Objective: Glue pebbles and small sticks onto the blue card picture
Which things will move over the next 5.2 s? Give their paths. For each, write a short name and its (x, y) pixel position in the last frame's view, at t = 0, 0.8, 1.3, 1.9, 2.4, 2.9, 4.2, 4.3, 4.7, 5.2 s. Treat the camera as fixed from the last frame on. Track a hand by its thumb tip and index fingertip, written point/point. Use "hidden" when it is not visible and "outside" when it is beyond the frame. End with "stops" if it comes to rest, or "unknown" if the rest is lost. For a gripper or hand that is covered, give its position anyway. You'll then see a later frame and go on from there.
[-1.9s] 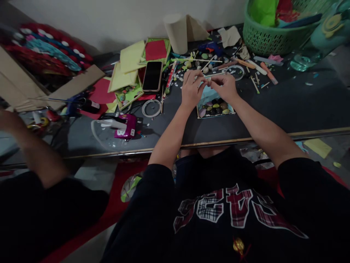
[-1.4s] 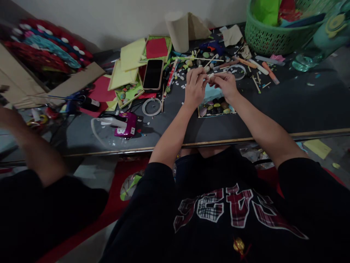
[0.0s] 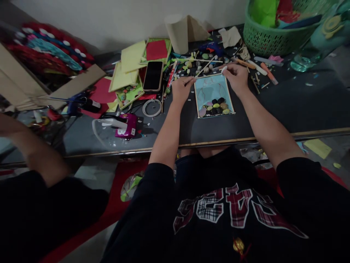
left hand: (195, 76)/(196, 80) (185, 84)/(186, 84) (186, 84)/(188, 84) (190, 83)/(191, 84) (179, 83)/(183, 72) (188, 80)/(193, 70) (191, 80)/(194, 78) (191, 81)/(194, 78) (189, 83)/(196, 82) (190, 89)/(196, 91)
right hand: (220, 69)/(222, 73) (205, 98)/(204, 102) (207, 100)/(202, 102) (222, 69)/(219, 71) (224, 70)/(223, 73) (223, 73)/(223, 76) (224, 76)/(221, 78) (224, 76)/(222, 78) (228, 77)/(228, 75) (228, 72)/(228, 74)

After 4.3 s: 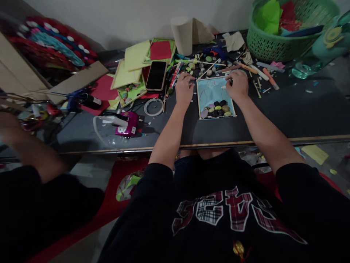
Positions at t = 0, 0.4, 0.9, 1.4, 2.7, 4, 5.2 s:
thin white tape roll: (238, 74) (238, 74) (239, 73) (222, 68) (211, 72) (212, 84) (215, 86)
left hand: (194, 83)/(196, 80) (191, 85)/(199, 84) (192, 91)/(198, 93) (192, 84)/(199, 85) (213, 86)/(215, 77) (211, 87)/(212, 85) (211, 93)/(210, 94)
right hand: (226, 79)/(224, 81) (230, 81)/(230, 79) (230, 76)/(229, 78) (223, 74)/(221, 73) (212, 81)/(212, 78) (212, 86)/(208, 83) unknown

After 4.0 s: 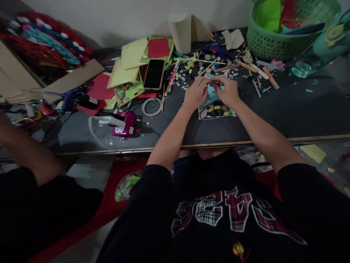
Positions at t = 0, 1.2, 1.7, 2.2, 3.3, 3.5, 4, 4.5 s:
left hand: (210, 86)/(212, 83) (210, 92)/(209, 93) (209, 92)/(209, 93) (210, 94)/(208, 89) (209, 95)/(211, 94) stops

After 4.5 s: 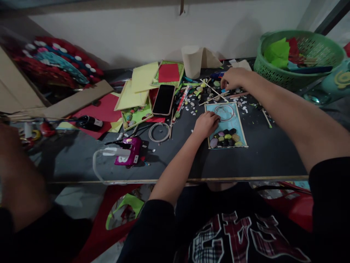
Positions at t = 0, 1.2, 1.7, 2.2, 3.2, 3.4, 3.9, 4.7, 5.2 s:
thin white tape roll: (224, 112) (224, 112) (224, 112) (224, 112) (224, 112) (224, 112) (225, 115) (232, 119) (235, 110)
left hand: (217, 121)/(219, 119) (212, 116)/(216, 112) (211, 115)/(216, 113) (212, 115)/(215, 114) (212, 116)/(216, 113) (210, 117)/(214, 111) (222, 114)/(222, 109) (221, 123)/(223, 118) (220, 112)/(217, 114)
right hand: (228, 90)/(222, 89) (217, 127)/(216, 127) (220, 127)/(215, 125) (218, 128)/(214, 126) (222, 121)/(219, 120) (225, 118)/(223, 118) (225, 118)/(220, 116) (228, 121)/(230, 126) (229, 113)/(228, 111)

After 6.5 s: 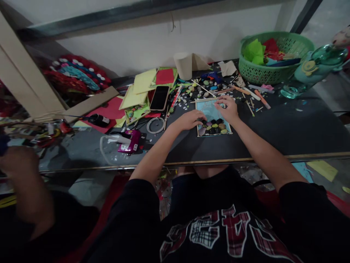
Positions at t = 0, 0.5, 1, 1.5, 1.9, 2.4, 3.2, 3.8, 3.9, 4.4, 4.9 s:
left hand: (202, 124)/(206, 122) (200, 122)/(204, 119) (203, 101)/(205, 102) (207, 104)/(211, 105) (208, 105)/(210, 103) (210, 110)/(211, 105) (211, 112)/(207, 107) (211, 113)/(209, 106) (211, 112)/(210, 106) (210, 113)/(209, 106) (210, 113)/(210, 102)
right hand: (214, 105)/(214, 104) (209, 109)/(211, 108) (210, 103)/(211, 105) (208, 105)/(209, 106) (211, 103)/(211, 106) (209, 108)/(211, 103) (211, 111)/(212, 105) stops

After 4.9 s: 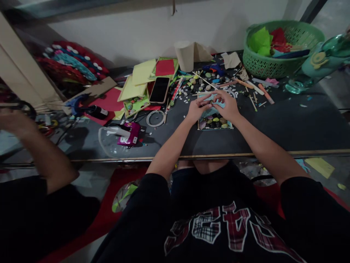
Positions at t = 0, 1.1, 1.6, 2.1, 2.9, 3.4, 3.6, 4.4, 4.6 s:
right hand: (215, 106)/(211, 94) (213, 106)/(214, 90) (213, 105)/(213, 92) (212, 106)/(213, 90) (214, 106)/(212, 98) (215, 106)/(213, 102) (214, 105)/(212, 103) (211, 103)/(213, 96) (212, 103)/(212, 101)

